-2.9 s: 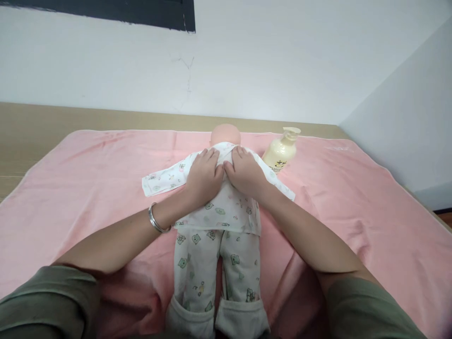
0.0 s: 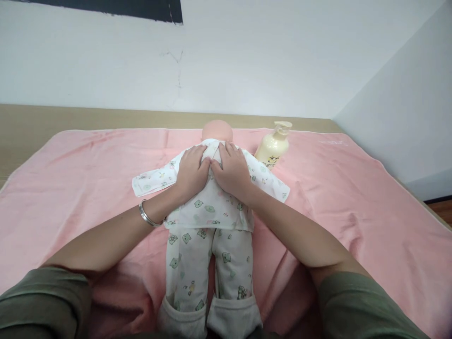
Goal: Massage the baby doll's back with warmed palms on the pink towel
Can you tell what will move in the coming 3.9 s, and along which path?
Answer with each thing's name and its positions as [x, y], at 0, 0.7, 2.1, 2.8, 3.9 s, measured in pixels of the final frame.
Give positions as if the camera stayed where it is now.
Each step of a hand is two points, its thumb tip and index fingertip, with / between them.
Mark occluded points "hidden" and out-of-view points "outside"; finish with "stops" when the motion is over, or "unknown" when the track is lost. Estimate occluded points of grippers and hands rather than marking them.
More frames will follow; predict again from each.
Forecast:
left hand: [206, 156]/[211, 150] [205, 156]/[211, 152] [211, 164]/[214, 157] [209, 162]/[212, 166] unknown
right hand: [214, 159]/[219, 143] [212, 168]/[210, 151] [218, 156]/[225, 144] [217, 159]/[220, 149] [215, 164]/[213, 150]

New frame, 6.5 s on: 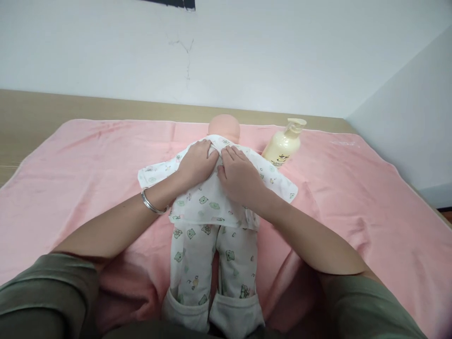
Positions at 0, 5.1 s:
left hand: [213, 150]/[214, 155] [243, 149]/[243, 122]

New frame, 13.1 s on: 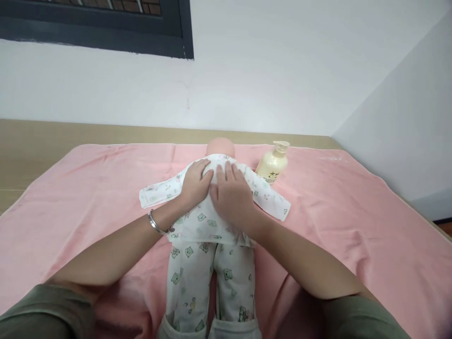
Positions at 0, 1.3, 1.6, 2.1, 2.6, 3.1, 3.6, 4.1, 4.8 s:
right hand: [214, 183]/[219, 164] [207, 190]/[206, 168] [215, 174]/[219, 157] [219, 169]/[220, 155] [209, 183]/[208, 164] [219, 168]/[227, 153] [215, 184]/[216, 161] [209, 189]/[214, 167] [212, 184]/[213, 166]

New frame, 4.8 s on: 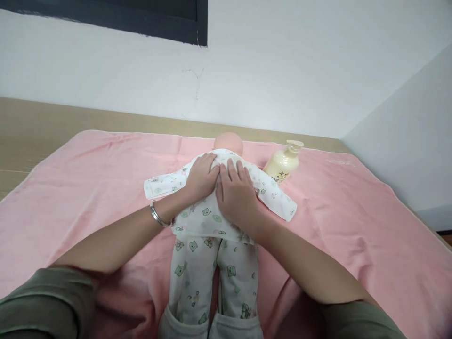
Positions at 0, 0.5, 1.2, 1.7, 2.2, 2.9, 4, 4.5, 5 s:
left hand: [216, 163]/[219, 156] [221, 170]/[221, 156] [219, 165]/[219, 160] [226, 179]/[227, 162] [222, 175]/[224, 162] [226, 181]/[227, 163] unknown
right hand: [220, 181]/[221, 163] [229, 172]/[227, 160] [227, 172]/[224, 159] [233, 165]/[234, 155] [233, 164]/[233, 159] [236, 163]/[235, 156] [228, 170]/[220, 153] [230, 170]/[224, 157] [224, 174]/[218, 161]

